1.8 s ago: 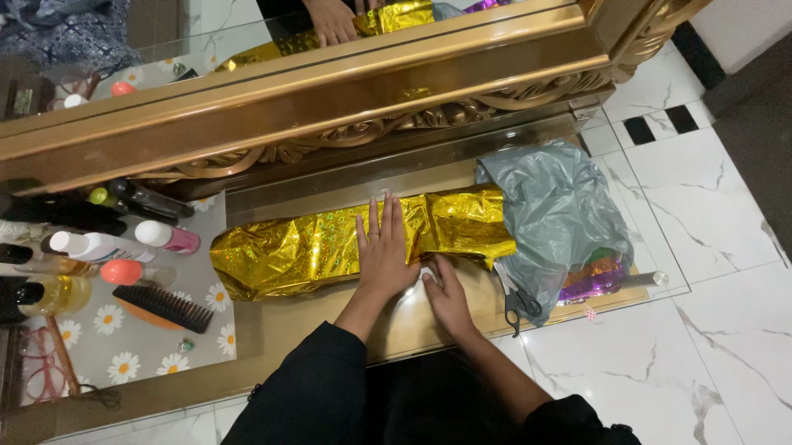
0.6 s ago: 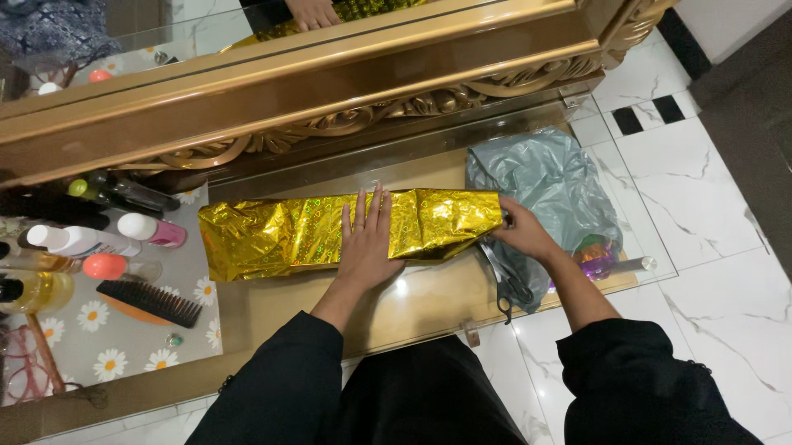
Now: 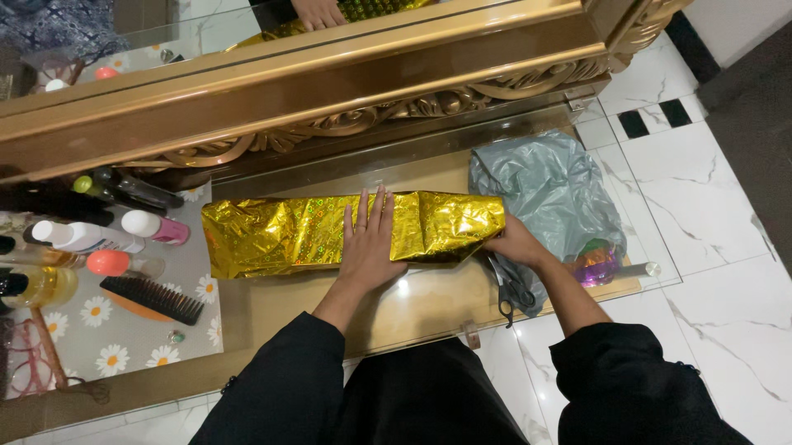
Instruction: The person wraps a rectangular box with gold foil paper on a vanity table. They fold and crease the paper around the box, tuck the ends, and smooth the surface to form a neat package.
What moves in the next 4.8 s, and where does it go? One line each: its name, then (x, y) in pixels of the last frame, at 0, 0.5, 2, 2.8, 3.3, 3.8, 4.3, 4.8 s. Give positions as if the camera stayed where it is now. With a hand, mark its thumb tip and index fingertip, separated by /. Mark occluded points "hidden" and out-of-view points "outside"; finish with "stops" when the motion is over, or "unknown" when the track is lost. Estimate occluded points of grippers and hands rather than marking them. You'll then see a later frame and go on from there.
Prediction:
box wrapped in gold foil paper: (351, 231) (354, 230) (355, 230) (369, 231) (401, 208) (383, 228) (369, 240) (366, 229)
left hand: (403, 268)/(387, 193) (401, 266)/(389, 194) (399, 277)/(392, 198) (365, 250)/(385, 189) (410, 253)/(392, 169) (397, 257)/(386, 188) (380, 249)/(379, 214) (380, 267)/(376, 191)
right hand: (478, 243)/(473, 218) (507, 217)/(506, 207) (457, 227)/(467, 227) (494, 230)/(480, 220) (577, 215)/(586, 202) (451, 243)/(489, 218) (488, 247)/(533, 224) (511, 235)/(526, 220)

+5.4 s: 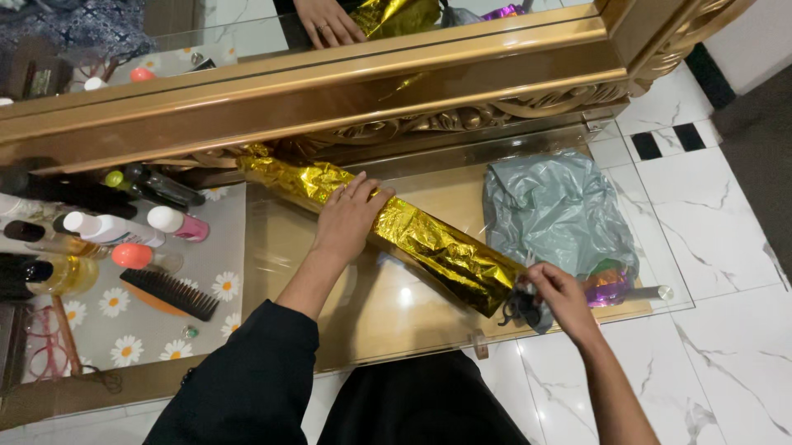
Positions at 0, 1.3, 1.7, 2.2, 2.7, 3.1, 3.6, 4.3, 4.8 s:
box wrapped in gold foil paper: (384, 225) (385, 212) (393, 227) (377, 251) (380, 274) (385, 266) (385, 268) (387, 259) (380, 254)
left hand: (362, 215)/(390, 191) (422, 304)/(400, 269) (415, 324)/(402, 297) (450, 370)/(426, 320) (382, 313)/(411, 286) (388, 292)/(411, 262) (402, 288)/(409, 259) (384, 322)/(390, 302) (384, 304)/(376, 292)
right hand: (532, 272)/(524, 281) (447, 302)/(444, 285) (454, 318)/(468, 287) (462, 332)/(472, 305) (474, 380)/(470, 339) (469, 374)/(474, 336) (481, 371)/(478, 348) (477, 313)/(464, 290) (427, 284)/(430, 264)

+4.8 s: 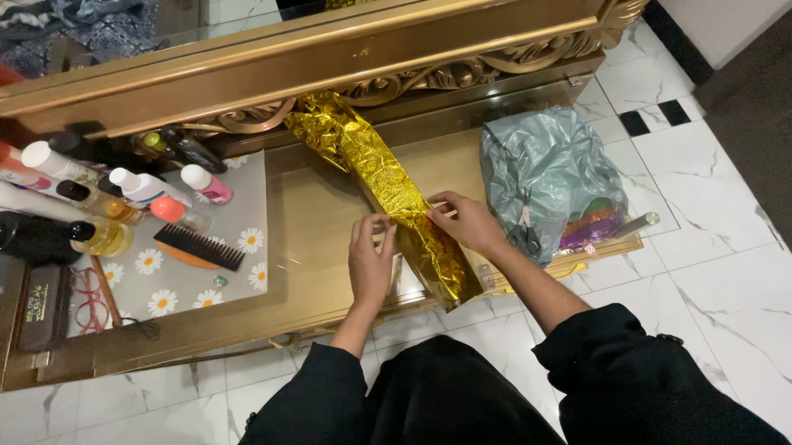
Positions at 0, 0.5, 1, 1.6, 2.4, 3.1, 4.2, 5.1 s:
left hand: (393, 227)/(386, 219) (398, 230)/(397, 219) (399, 229)/(397, 217) (400, 227)/(394, 214) (396, 232)/(399, 213) (409, 227)/(408, 210) (416, 232)/(414, 206) (420, 228)/(412, 220)
right hand: (430, 214)/(432, 201) (449, 248)/(443, 234) (430, 285)/(446, 245) (446, 322)/(464, 302) (479, 287)/(482, 278) (478, 287)/(478, 288) (441, 240)/(431, 227) (451, 231)/(450, 225)

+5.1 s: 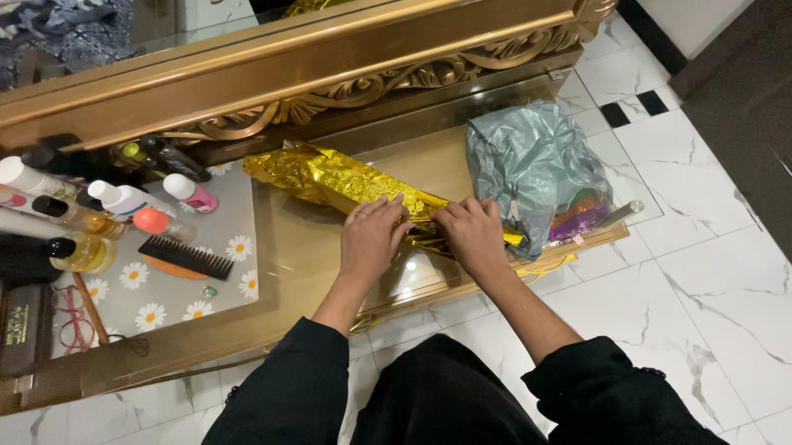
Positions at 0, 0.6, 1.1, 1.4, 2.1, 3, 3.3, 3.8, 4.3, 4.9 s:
left hand: (411, 224)/(403, 216) (407, 220)/(401, 205) (406, 220)/(401, 204) (405, 218)/(400, 204) (407, 217)/(401, 201) (431, 220)/(429, 205) (430, 216)/(427, 206) (404, 245)/(427, 187) (415, 232)/(420, 178) (424, 219)/(411, 176)
right hand: (443, 225)/(441, 220) (442, 215)/(453, 212) (513, 208)/(510, 198) (522, 223)/(528, 222) (531, 191)/(529, 187) (507, 238)/(513, 210) (441, 242)/(452, 203) (450, 214)/(457, 211) (451, 228)/(439, 207) (441, 205)/(451, 197)

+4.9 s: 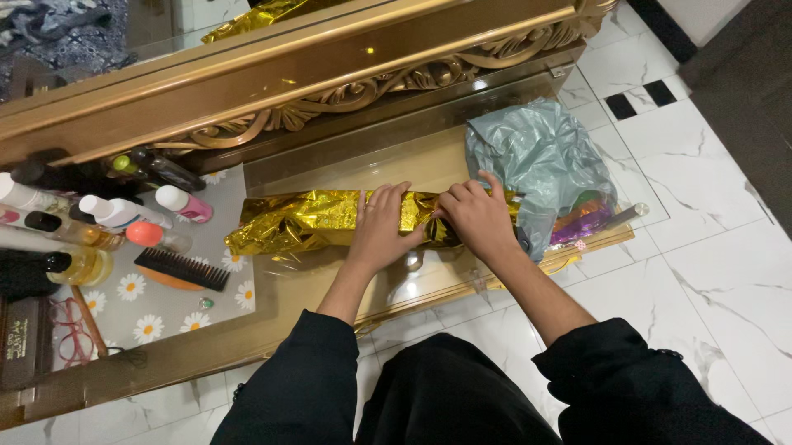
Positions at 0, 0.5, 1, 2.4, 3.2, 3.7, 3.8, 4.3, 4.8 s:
box wrapped in gold foil paper: (371, 219) (372, 219) (377, 220) (379, 223) (373, 246) stops
left hand: (419, 229)/(405, 184) (426, 224)/(411, 191) (426, 226)/(421, 218) (415, 252)/(410, 195) (419, 235)/(406, 195) (429, 226)/(424, 212) (434, 219)/(428, 213) (436, 219)/(439, 212) (448, 274)/(442, 255)
right hand: (436, 214)/(446, 206) (439, 206)/(453, 197) (524, 186)/(528, 181) (452, 266)/(448, 259) (457, 265)/(454, 269) (474, 278)/(502, 276) (473, 281)/(499, 267) (441, 277)/(442, 267) (458, 271)/(458, 260)

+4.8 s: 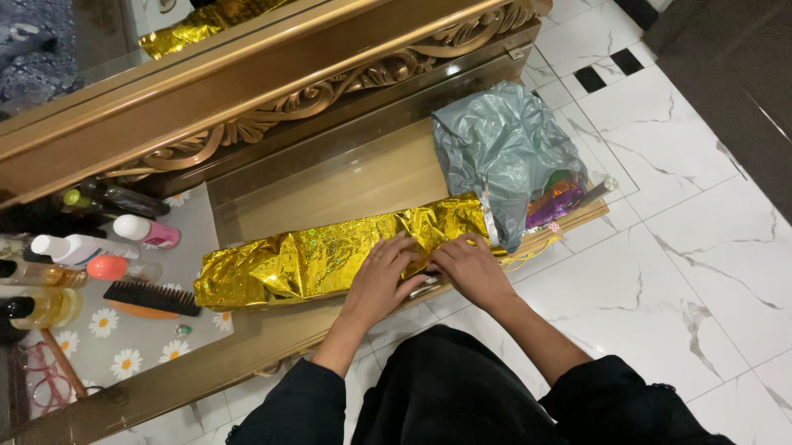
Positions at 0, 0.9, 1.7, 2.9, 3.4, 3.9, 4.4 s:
left hand: (424, 277)/(417, 258) (414, 280)/(390, 229) (405, 282)/(400, 278) (399, 273)/(388, 223) (399, 281)/(392, 235) (401, 284)/(391, 234) (393, 283)/(389, 236)
right hand: (436, 272)/(435, 260) (455, 246)/(462, 241) (430, 292)/(433, 267) (411, 278)/(415, 270) (402, 270)/(415, 261) (401, 265)/(407, 254) (444, 248)/(453, 227)

